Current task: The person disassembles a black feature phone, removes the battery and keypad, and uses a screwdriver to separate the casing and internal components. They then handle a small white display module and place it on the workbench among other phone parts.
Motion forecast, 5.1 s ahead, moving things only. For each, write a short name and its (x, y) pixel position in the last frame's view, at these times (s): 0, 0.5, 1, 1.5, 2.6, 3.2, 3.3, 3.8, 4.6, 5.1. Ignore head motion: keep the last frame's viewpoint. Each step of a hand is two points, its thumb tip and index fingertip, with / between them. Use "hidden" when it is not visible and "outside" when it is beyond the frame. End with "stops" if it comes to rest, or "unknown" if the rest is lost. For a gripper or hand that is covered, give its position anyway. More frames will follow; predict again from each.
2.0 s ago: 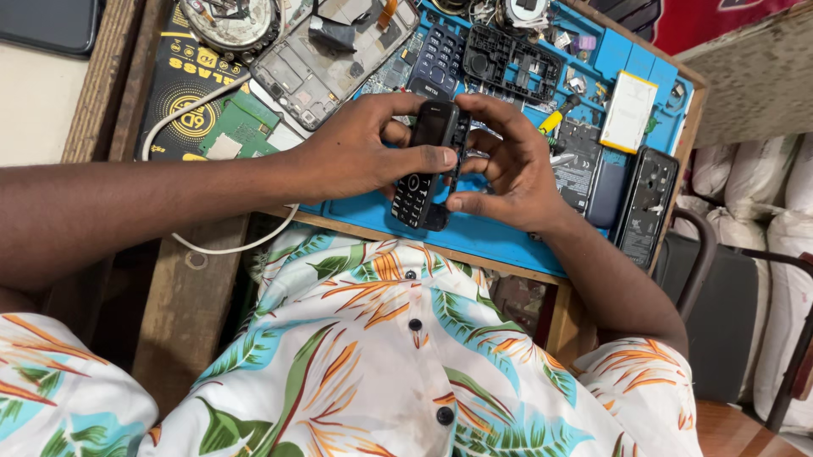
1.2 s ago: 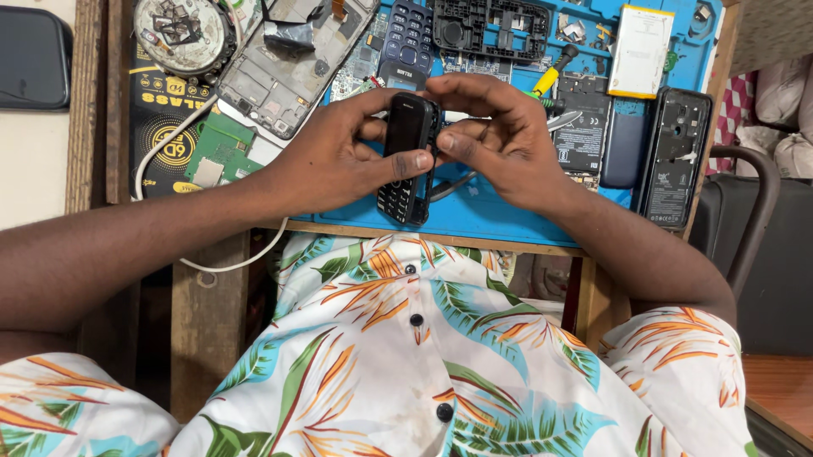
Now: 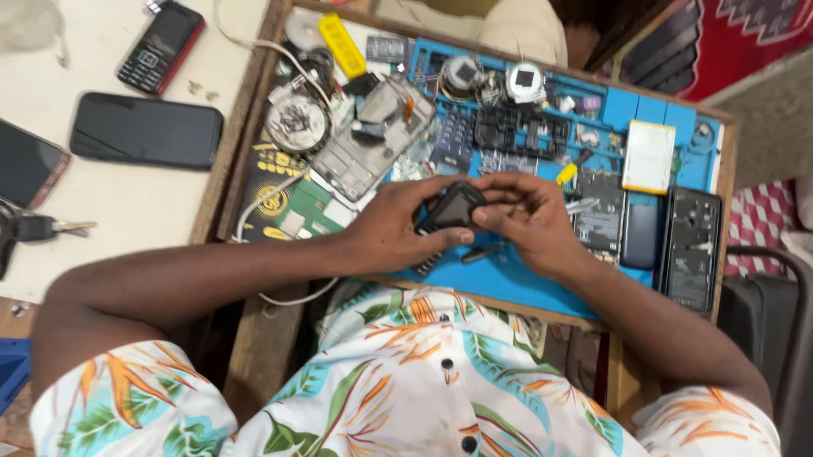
black feature phone: (445, 221) (461, 210) (456, 207) (476, 201) (471, 220) (458, 224) (456, 221) (456, 218) (466, 224) (463, 198)
left hand: (469, 241)/(474, 182) (456, 225)/(460, 205) (457, 223)/(466, 181) (442, 233)/(453, 195) (441, 255)/(447, 220) (448, 254)/(450, 217) (447, 248)/(449, 212) (442, 239)/(450, 203) (437, 241)/(453, 219) (426, 205)/(436, 175)
right hand: (479, 215)/(476, 187) (500, 197)/(498, 170) (502, 213)/(505, 177) (522, 212)/(532, 179) (498, 211)/(510, 188) (475, 231)/(472, 204) (475, 235)/(472, 207) (473, 235)/(478, 211) (486, 231)/(486, 207) (484, 230)/(487, 196)

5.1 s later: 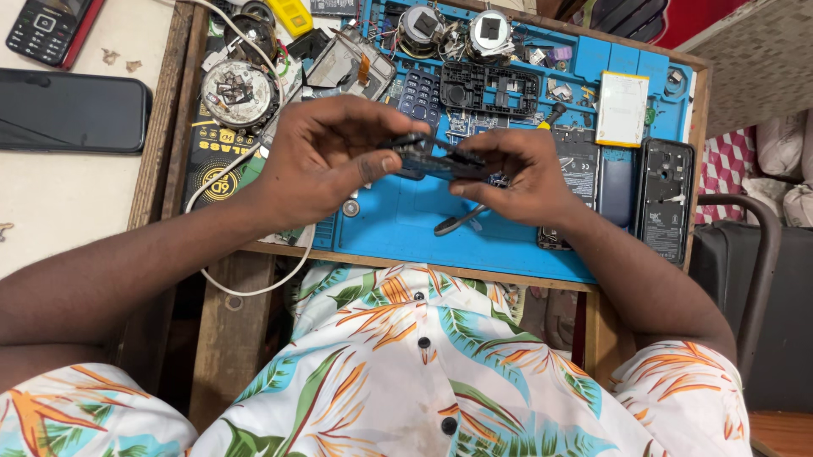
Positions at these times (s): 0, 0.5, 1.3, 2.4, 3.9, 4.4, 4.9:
black feature phone: (434, 155) (436, 126) (446, 136) (435, 146) (432, 148) (434, 147) (443, 152)
left hand: (392, 165)/(401, 130) (379, 132)/(404, 92) (383, 132)/(408, 95) (406, 185)/(411, 119) (395, 145)/(428, 110) (384, 142)/(418, 119) (389, 166)/(422, 140)
right hand: (460, 190)/(461, 153) (476, 143)/(487, 81) (465, 172)/(485, 108) (453, 179)/(468, 120) (456, 173)/(466, 131) (474, 180)/(490, 110) (491, 161)/(494, 135)

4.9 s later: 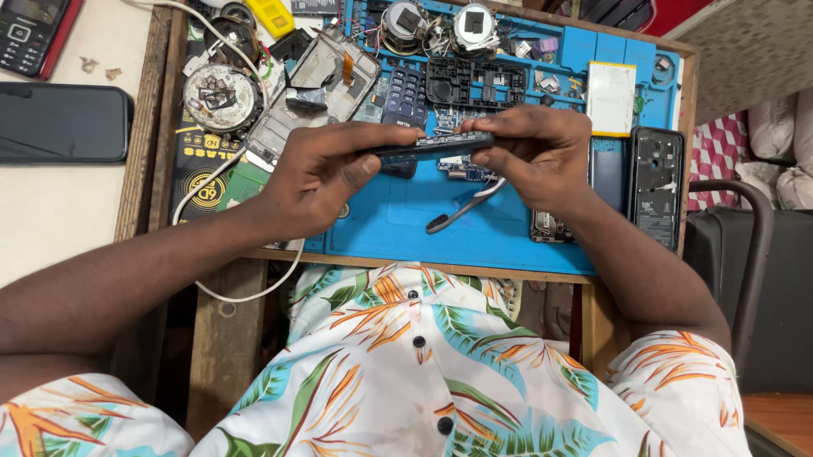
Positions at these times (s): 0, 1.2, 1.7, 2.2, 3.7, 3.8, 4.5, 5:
black feature phone: (429, 147) (429, 169) (426, 168) (418, 179) (426, 202) (425, 202) (416, 199) (417, 199)
left hand: (374, 163)/(407, 136) (408, 195)/(412, 164) (392, 193)/(396, 162) (407, 203)/(411, 178) (420, 229)/(424, 190) (419, 222)/(421, 194) (413, 221)/(414, 197) (409, 213)/(408, 188)
right hand: (480, 155)/(482, 128) (456, 186)/(458, 161) (472, 185)/(479, 160) (441, 197)/(437, 162) (437, 213)/(439, 185) (431, 220)/(438, 187) (436, 214)/(437, 200) (427, 206)/(427, 182)

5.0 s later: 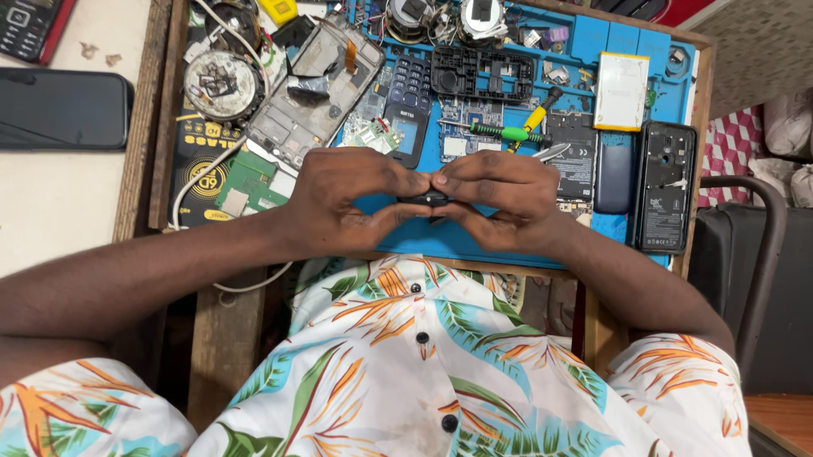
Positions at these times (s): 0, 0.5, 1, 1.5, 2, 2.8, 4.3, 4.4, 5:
black feature phone: (427, 198) (437, 192) (429, 197) (424, 201) (439, 193) (441, 187) (422, 210) (421, 209) (424, 202)
left hand: (418, 212)/(418, 186) (423, 199)/(424, 177) (423, 214)/(435, 186) (425, 218)/(433, 192) (420, 213)/(431, 177) (408, 208)/(418, 172) (409, 230)/(424, 195) (405, 229)/(425, 195) (411, 225)/(415, 191)
right hand: (437, 205)/(438, 180) (440, 227)/(447, 180) (441, 203)/(442, 188) (444, 208)/(444, 193) (441, 216)/(461, 177) (464, 200)/(475, 175) (432, 227)/(440, 207) (432, 225)/(440, 207) (433, 220)/(435, 188)

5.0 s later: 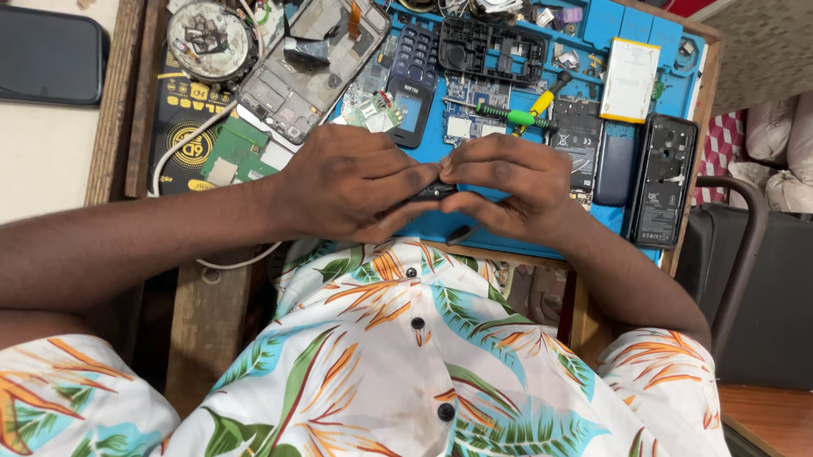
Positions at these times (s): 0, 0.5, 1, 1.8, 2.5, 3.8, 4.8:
black feature phone: (434, 189) (429, 183) (438, 181) (434, 186) (441, 194) (436, 196) (450, 177)
left hand: (418, 212)/(426, 178) (426, 215)/(434, 172) (425, 187)/(434, 167) (424, 195)/(433, 175) (424, 213)/(434, 186) (431, 187)/(445, 165) (428, 187)/(438, 159)
right hand: (442, 209)/(448, 176) (452, 194)/(456, 181) (454, 185)/(458, 187) (463, 183)/(464, 173) (451, 207)/(455, 185) (456, 204)/(463, 163) (448, 201)/(460, 165)

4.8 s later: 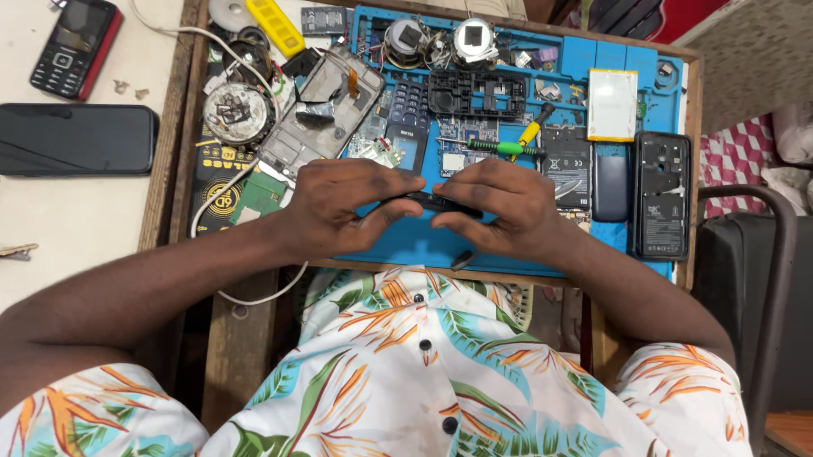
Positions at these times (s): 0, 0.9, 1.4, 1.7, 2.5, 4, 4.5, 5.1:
black feature phone: (434, 203) (422, 216) (423, 218) (417, 212) (403, 167) (430, 171) stops
left hand: (414, 214)/(419, 188) (411, 242)/(422, 198) (402, 241)/(413, 210) (402, 235)/(408, 210) (399, 164)/(400, 146) (429, 165)/(427, 144) stops
right hand: (437, 225)/(443, 192) (442, 225)/(448, 199) (440, 238)/(438, 203) (438, 254)/(435, 219) (525, 346)/(528, 325) (501, 257)/(501, 233) stops

